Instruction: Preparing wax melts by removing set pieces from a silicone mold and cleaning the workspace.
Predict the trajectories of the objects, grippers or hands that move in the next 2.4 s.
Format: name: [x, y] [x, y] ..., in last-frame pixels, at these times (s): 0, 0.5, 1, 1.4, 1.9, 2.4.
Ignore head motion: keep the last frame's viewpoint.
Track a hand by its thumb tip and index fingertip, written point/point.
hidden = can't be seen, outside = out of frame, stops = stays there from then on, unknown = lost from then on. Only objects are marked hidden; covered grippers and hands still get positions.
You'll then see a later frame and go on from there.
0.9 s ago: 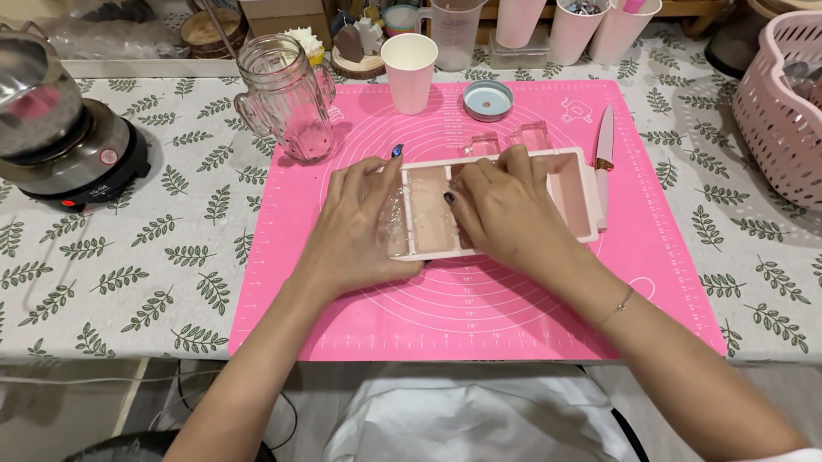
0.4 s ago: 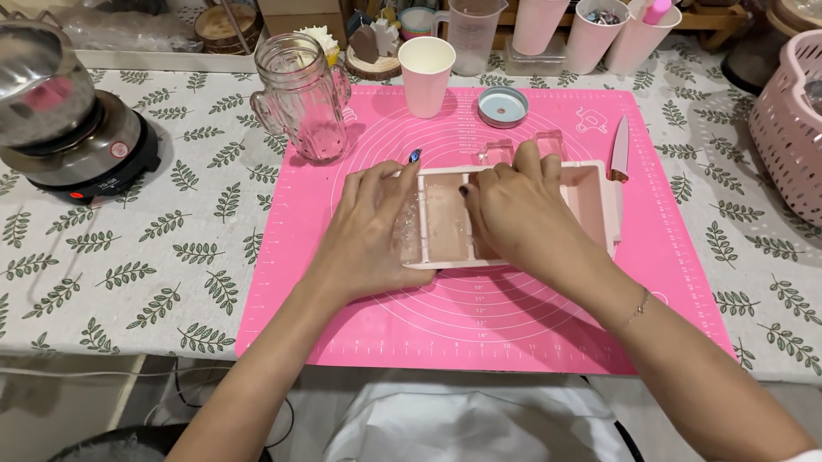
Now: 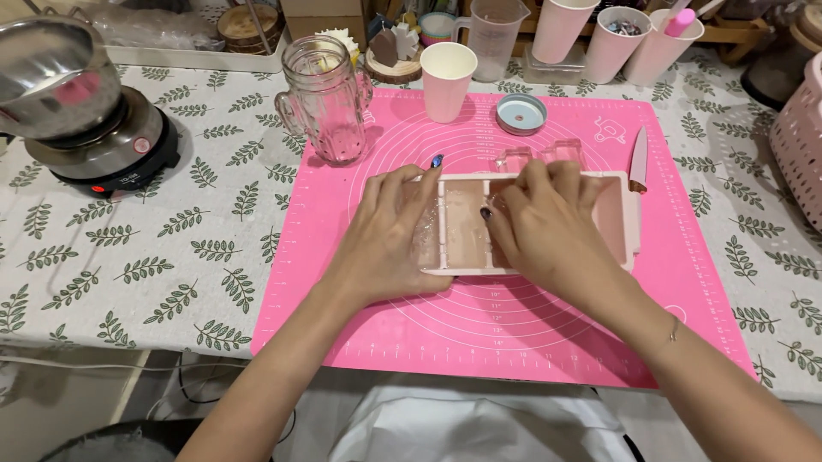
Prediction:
clear gel wax piece: hidden [503, 210] [516, 214] [516, 228] stops
right hand: [490, 216]/[504, 201] [500, 223]/[508, 192] [504, 240]/[516, 188] [511, 250]/[507, 227] [520, 263]/[507, 230] [511, 256]/[500, 204]

